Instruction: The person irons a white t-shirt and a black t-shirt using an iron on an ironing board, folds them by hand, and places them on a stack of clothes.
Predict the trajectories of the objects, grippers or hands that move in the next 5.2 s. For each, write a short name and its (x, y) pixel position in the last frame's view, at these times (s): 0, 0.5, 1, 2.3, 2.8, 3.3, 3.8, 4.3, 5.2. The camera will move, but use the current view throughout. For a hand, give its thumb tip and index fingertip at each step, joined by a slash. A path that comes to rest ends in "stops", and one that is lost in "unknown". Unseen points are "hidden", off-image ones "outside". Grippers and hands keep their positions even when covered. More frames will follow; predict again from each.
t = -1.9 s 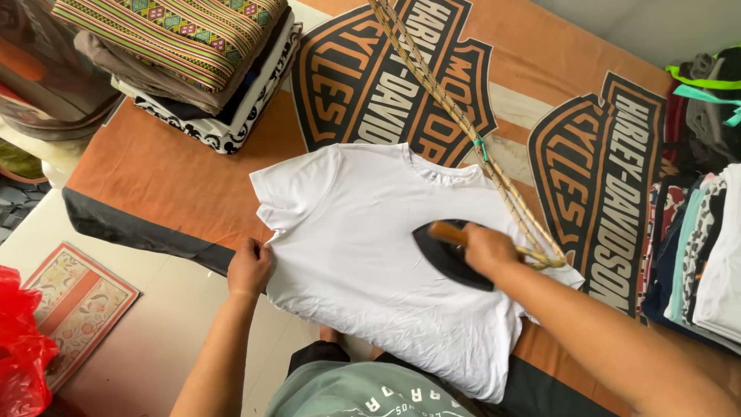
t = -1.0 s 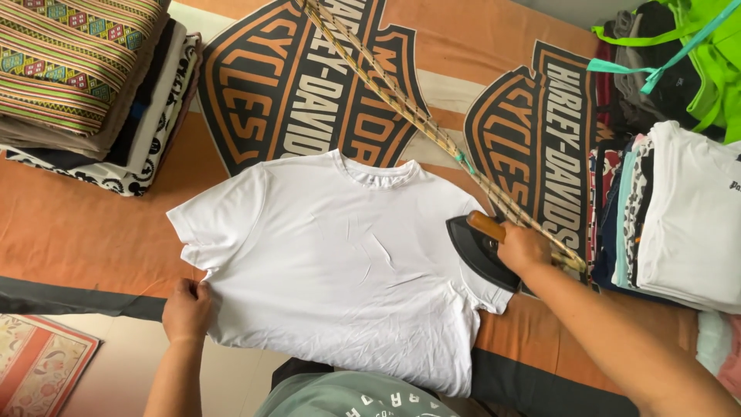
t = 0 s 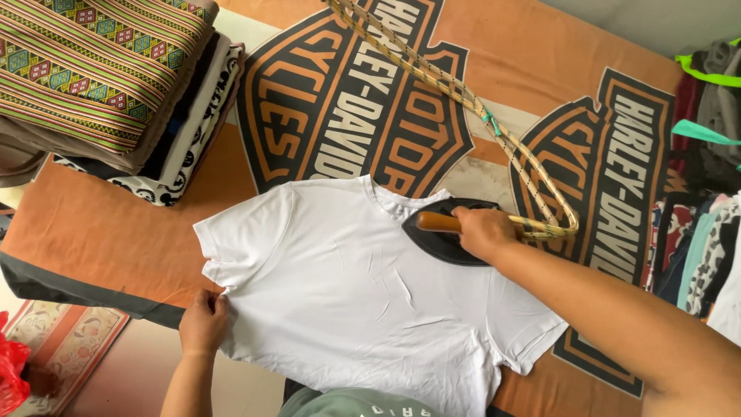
white t-shirt: (365, 295) (368, 296) (367, 293) (375, 312) outside (506, 393) (395, 286) stops
black iron with wooden handle: (449, 232) (455, 214) (508, 160) (520, 160) stops
left hand: (220, 297)/(218, 309) (220, 297)/(217, 310) (217, 297)/(216, 308) (294, 244)/(294, 224) outside/(289, 397) (220, 387)/(200, 370) (243, 308)/(226, 300) (254, 345)/(236, 320) (225, 347)/(211, 332)
right hand: (463, 231)/(456, 214) (473, 204)/(472, 199) (530, 146)/(532, 143) (504, 328)/(529, 328) outside (737, 79)/outside (557, 346)/(567, 336) outside outside

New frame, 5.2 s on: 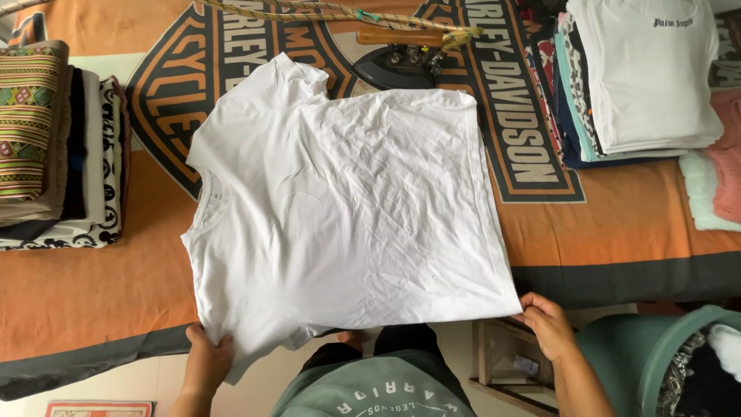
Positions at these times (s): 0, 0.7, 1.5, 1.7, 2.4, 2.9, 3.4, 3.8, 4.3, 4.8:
white t-shirt: (347, 208) (349, 223) (370, 235) (373, 220) (376, 210) (379, 218) (379, 226) (375, 228) (361, 211) (355, 228)
left hand: (225, 336)/(207, 332) (229, 339)/(206, 332) (260, 129)/(246, 117) (278, 101)/(263, 84) (282, 91)/(277, 66) (305, 100)/(310, 90) (332, 119)/(327, 105) (337, 110)/(329, 107) (417, 211)/(414, 171) (465, 256)/(470, 223)
right hand: (524, 306)/(519, 312) (528, 314)/(533, 304) (514, 133)/(501, 122) (495, 130)/(476, 120) (490, 130)/(488, 120) (505, 121)/(504, 114) (506, 116)/(505, 115) (499, 131)/(507, 131) (464, 146)/(481, 127) (489, 140)/(504, 140)

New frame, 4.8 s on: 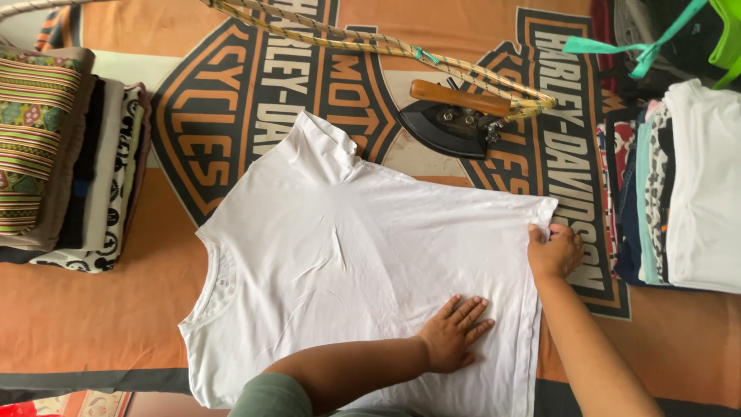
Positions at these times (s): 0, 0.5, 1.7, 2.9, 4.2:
white t-shirt: (365, 290) (369, 289) (371, 291) (384, 289) (365, 308)
black iron with wooden handle: (449, 122) (449, 122) (449, 122) (456, 223) (370, 269)
left hand: (479, 359)/(493, 321) (502, 381)/(520, 336) outside/(535, 377) (249, 205)/(239, 202) (219, 213)/(208, 212)
right hand: (533, 226)/(550, 229) (556, 222)/(565, 227) (514, 231)/(539, 212) (478, 221)/(472, 197) (383, 256)/(379, 244)

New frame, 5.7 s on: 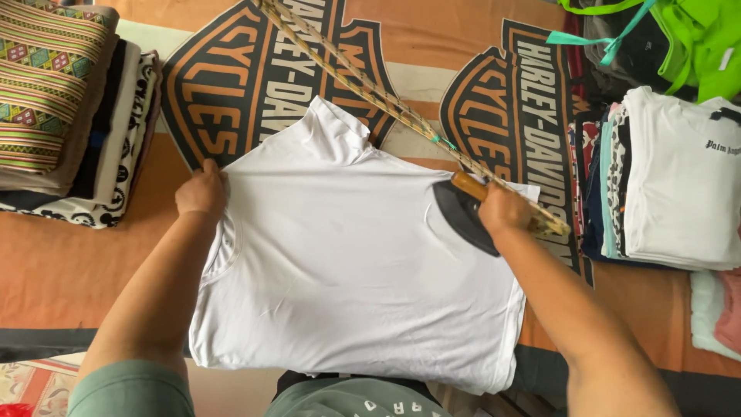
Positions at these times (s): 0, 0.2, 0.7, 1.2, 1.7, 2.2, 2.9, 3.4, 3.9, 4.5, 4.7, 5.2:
white t-shirt: (359, 266) (358, 266) (364, 264) (367, 262) (357, 258) (364, 252) (380, 217) (386, 172) (383, 202) (379, 212) (382, 214) (383, 219)
black iron with wooden handle: (469, 214) (495, 206) (450, 182) (473, 132) (477, 116) stops
left hand: (223, 173)/(212, 175) (224, 175)/(210, 178) (221, 179)/(207, 183) (199, 281)/(170, 274) (193, 337)/(170, 355) (232, 370)/(229, 358) (187, 227)/(215, 205) (189, 183)/(205, 152) (226, 245)/(229, 254) (276, 294)/(254, 287) (261, 306)/(256, 300) (232, 236)/(211, 245)
right hand: (490, 200)/(489, 194) (519, 194)/(520, 189) (471, 172)/(469, 170) (491, 116)/(492, 116) (492, 181)/(501, 155) (476, 391)/(486, 387) (588, 280)/(595, 265) (590, 244)/(597, 226) (521, 272)/(527, 270) (514, 292)/(528, 291) (517, 293)/(529, 292) (524, 248)/(534, 250)

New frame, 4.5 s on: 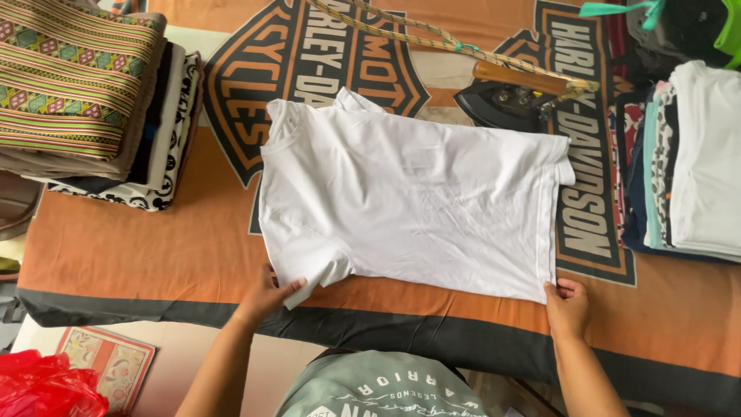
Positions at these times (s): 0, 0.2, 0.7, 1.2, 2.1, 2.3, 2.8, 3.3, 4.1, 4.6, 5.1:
black iron with wooden handle: (505, 102) (505, 102) (505, 102) (505, 102) (501, 101) (503, 103) (502, 122) (461, 214) (475, 225) (485, 264) (422, 268)
left hand: (305, 274)/(286, 268) (292, 283)/(288, 279) (267, 221)/(248, 228) (310, 198)/(299, 179) (469, 254)/(471, 211) (469, 254)/(469, 212) (418, 235)/(421, 214) (301, 284)/(269, 281) (289, 290)/(284, 288) (309, 287)/(305, 292) (289, 286)/(283, 283)
right hand: (546, 283)/(561, 282) (548, 284)/(562, 284) (557, 238)/(568, 240) (523, 218)/(541, 200) (515, 96)/(521, 70) (523, 86)/(517, 81) (524, 109)/(520, 83) (478, 205)/(468, 189) (495, 218)/(482, 199) (505, 270)/(492, 251) (437, 275)/(428, 254)

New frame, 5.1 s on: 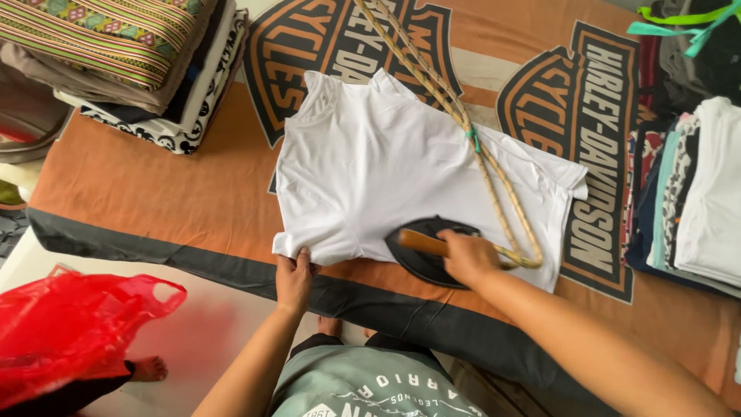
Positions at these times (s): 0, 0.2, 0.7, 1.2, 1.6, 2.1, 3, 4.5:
white t-shirt: (417, 180) (412, 181) (421, 188) (419, 197) (417, 198) (426, 190) (425, 189) (471, 204)
black iron with wooden handle: (434, 250) (417, 232) (542, 214) (549, 107) (514, 70) (521, 65) (537, 50) (537, 50)
left hand: (303, 247)/(296, 245) (304, 246)/(299, 249) (305, 253)/(301, 255) (302, 252)/(284, 251) (298, 240)/(279, 241) (292, 231)/(276, 240) (289, 223)/(288, 229) outside
right hand: (450, 257)/(443, 237) (438, 233)/(436, 218) (565, 211)/(563, 205) (572, 107)/(560, 99) (530, 67)/(520, 59) (547, 67)/(552, 49) (559, 123)/(564, 116) unknown

